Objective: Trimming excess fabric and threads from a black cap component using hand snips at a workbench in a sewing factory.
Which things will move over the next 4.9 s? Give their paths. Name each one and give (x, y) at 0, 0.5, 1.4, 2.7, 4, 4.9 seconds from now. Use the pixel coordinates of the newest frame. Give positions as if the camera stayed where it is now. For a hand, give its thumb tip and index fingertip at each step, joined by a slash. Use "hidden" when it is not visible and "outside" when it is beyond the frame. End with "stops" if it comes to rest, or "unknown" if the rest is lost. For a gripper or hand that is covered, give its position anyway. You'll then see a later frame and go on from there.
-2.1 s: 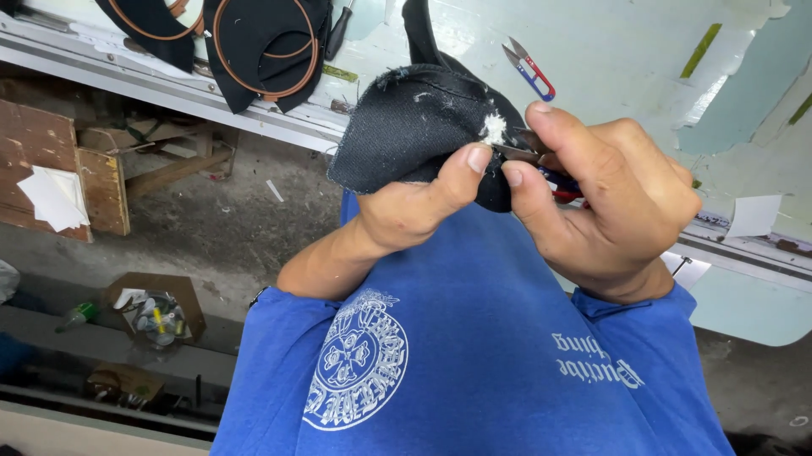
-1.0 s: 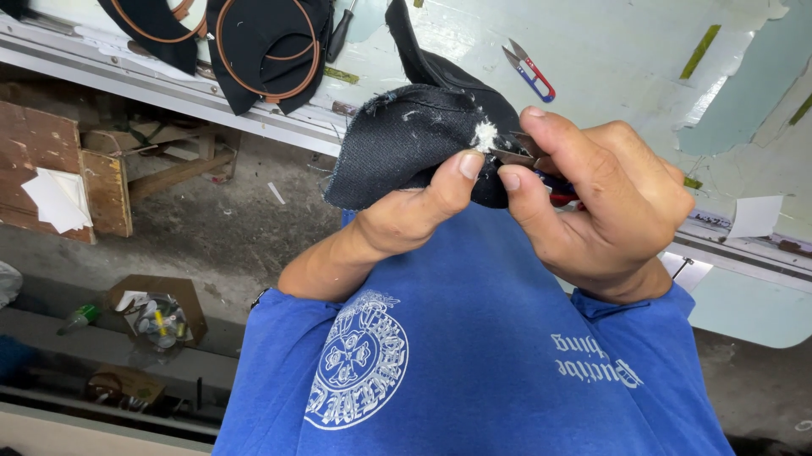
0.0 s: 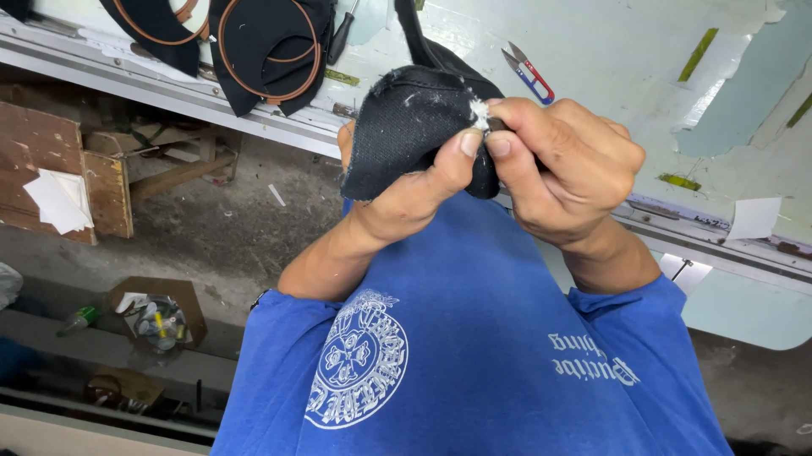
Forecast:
black fabric cap panel: (416, 124) (440, 128) (419, 92) (423, 118) (404, 117) (406, 120)
red and blue thread snips: (500, 127) (567, 122) (550, 161) (565, 145) (526, 158) (528, 154)
left hand: (474, 129)/(448, 140) (481, 140)/(494, 136) (484, 125)/(469, 116) (481, 139)/(475, 130) (470, 138)/(462, 128) (474, 136)/(462, 130)
right hand: (502, 127)/(493, 112) (521, 131)/(532, 95) (519, 147)/(547, 107) (542, 141)/(561, 92) (499, 151)/(526, 109) (503, 148)/(528, 108)

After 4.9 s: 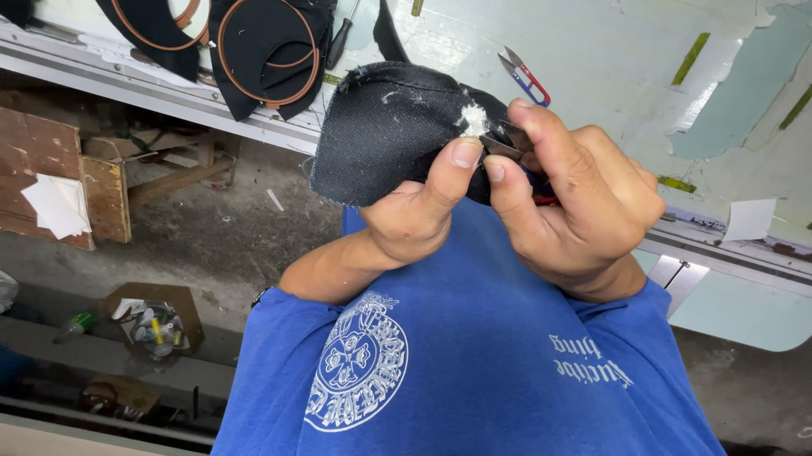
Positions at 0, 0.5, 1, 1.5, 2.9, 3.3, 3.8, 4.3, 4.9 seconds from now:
black fabric cap panel: (403, 124) (413, 123) (410, 112) (417, 90) (407, 118) (407, 106) (403, 122) stops
red and blue thread snips: (523, 157) (508, 142) (510, 145) (546, 146) (504, 137) (503, 136) (523, 156) (514, 156) (490, 140)
left hand: (470, 139)/(458, 134) (482, 149)/(484, 136) (467, 135)/(467, 122) (476, 114)/(461, 109) (470, 140)/(463, 126) (477, 132)/(470, 120) (463, 133)/(457, 128) (463, 139)/(463, 126) (469, 145)/(461, 137)
right hand: (498, 151)/(523, 112) (512, 146)/(512, 118) (506, 142)/(519, 106) (517, 127)/(536, 99) (502, 144)/(497, 112) (501, 142)/(498, 113) (504, 153)/(527, 116) (496, 152)/(522, 117) (494, 145)/(497, 107)

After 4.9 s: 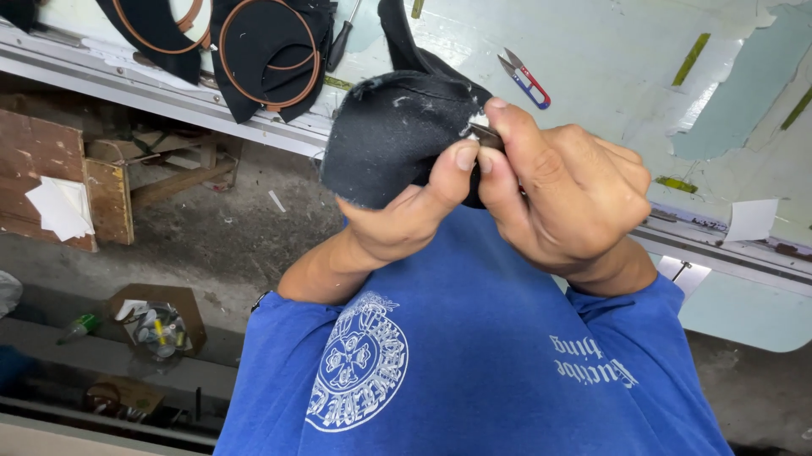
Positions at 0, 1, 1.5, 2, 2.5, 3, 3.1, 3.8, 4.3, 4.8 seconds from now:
black fabric cap panel: (406, 124) (416, 118) (415, 124) (417, 135) (408, 119) (410, 99) (410, 87) (411, 102) (407, 108) (408, 112)
red and blue thread snips: (492, 139) (557, 105) (532, 162) (506, 149) (499, 144) (513, 121) (537, 140) (529, 156) (523, 157) (499, 133)
left hand: (471, 144)/(463, 136) (477, 140)/(468, 133) (475, 141)/(450, 133) (469, 137)/(458, 137) (471, 138)/(455, 132) (466, 121)/(444, 101) (469, 112)/(452, 102) (471, 125)/(455, 119) (474, 131)/(460, 124) (469, 130)/(461, 122)
right hand: (496, 144)/(499, 106) (512, 118)/(522, 80) (511, 146)/(534, 106) (504, 144)/(509, 116) (503, 145)/(500, 127) (510, 119)/(509, 101) (508, 125)/(523, 90) (508, 143)/(529, 108) (503, 144)/(522, 103) (506, 140)/(503, 102)

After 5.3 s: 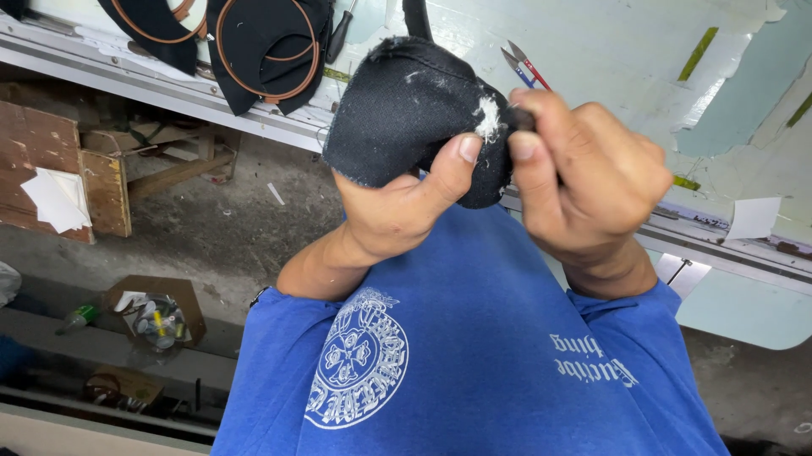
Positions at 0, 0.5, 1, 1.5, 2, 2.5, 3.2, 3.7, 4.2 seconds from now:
black fabric cap panel: (412, 109) (421, 111) (444, 114) (459, 96) (432, 86) (430, 88) (419, 92) (416, 91) (437, 91)
red and blue thread snips: (521, 122) (573, 163) (547, 165) (590, 130) (553, 161) (544, 165) (533, 160) (516, 140) (541, 138)
left hand: (473, 134)/(466, 128) (482, 135)/(474, 135) (489, 144)/(478, 151) (496, 139)/(485, 131) (483, 134)/(468, 122) (475, 139)/(462, 117) (473, 135)/(459, 115) (476, 125)/(470, 118) (489, 129)/(488, 112)
right hand: (529, 131)/(520, 98) (520, 125)/(546, 140) (517, 121)/(517, 131) (559, 117)/(557, 123) (517, 156)/(528, 113) (510, 151)/(526, 117) (501, 137)/(513, 112) (496, 127)/(509, 102) (520, 119)/(536, 76)

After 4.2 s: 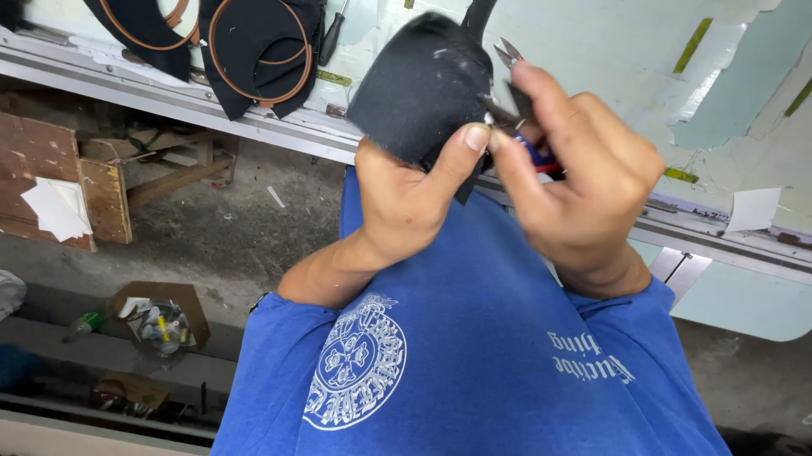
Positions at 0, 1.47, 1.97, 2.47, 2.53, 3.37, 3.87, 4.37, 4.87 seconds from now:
black fabric cap panel: (422, 91) (470, 75) (404, 87) (438, 142) (438, 135) (445, 137) (450, 140) (452, 144) (446, 154)
red and blue thread snips: (528, 137) outside (515, 119) (533, 196) (553, 178) (554, 185) (531, 193) (549, 206) (538, 207)
left hand: (475, 128)/(474, 112) (489, 146)/(490, 102) (421, 142)/(427, 136) (456, 174)/(456, 150) (460, 165)/(461, 140) (482, 174)/(490, 155) (480, 176)/(489, 150) (482, 178)/(486, 151) (482, 190)/(471, 177)
right hand: (506, 118)/(520, 75) outside/(535, 5) (467, 107)/(479, 110) (493, 163)/(498, 175) (518, 147)/(515, 162) (508, 174)/(537, 143) (498, 185)/(518, 167) (507, 187)/(541, 166) (503, 188)/(532, 174)

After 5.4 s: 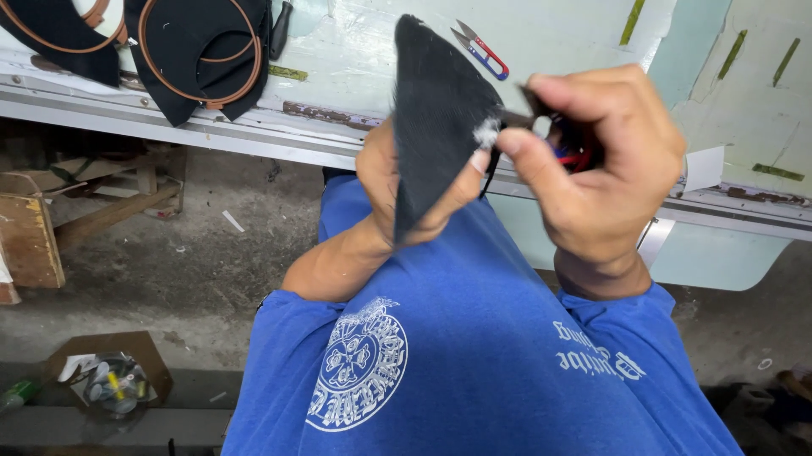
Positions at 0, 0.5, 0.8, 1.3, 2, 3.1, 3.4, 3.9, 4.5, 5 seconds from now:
black fabric cap panel: (439, 117) (422, 99) (421, 110) (427, 108) (443, 91) (452, 94) (448, 94) (446, 88) (396, 63) (396, 96)
red and blue thread snips: (553, 132) (540, 150) (537, 152) (534, 151) (513, 140) (561, 117) (557, 119) (552, 114) (531, 68) (485, 99)
left hand: (481, 148)/(460, 154) (462, 141)/(444, 123) (463, 143)/(444, 127) (465, 148)/(403, 159) (469, 138)/(463, 107) (473, 143)/(474, 118) (474, 143)/(475, 115) (475, 136)/(469, 114) (406, 97)/(390, 46) (406, 128)/(396, 95)
right hand: (507, 122)/(544, 87) (498, 135)/(527, 106) (492, 141)/(524, 112) (505, 134)/(527, 115) (485, 129)/(502, 111) (522, 132)/(547, 90) (519, 135)/(544, 93) (520, 133)/(524, 94) (488, 76)/(494, 46) (473, 127)/(475, 71)

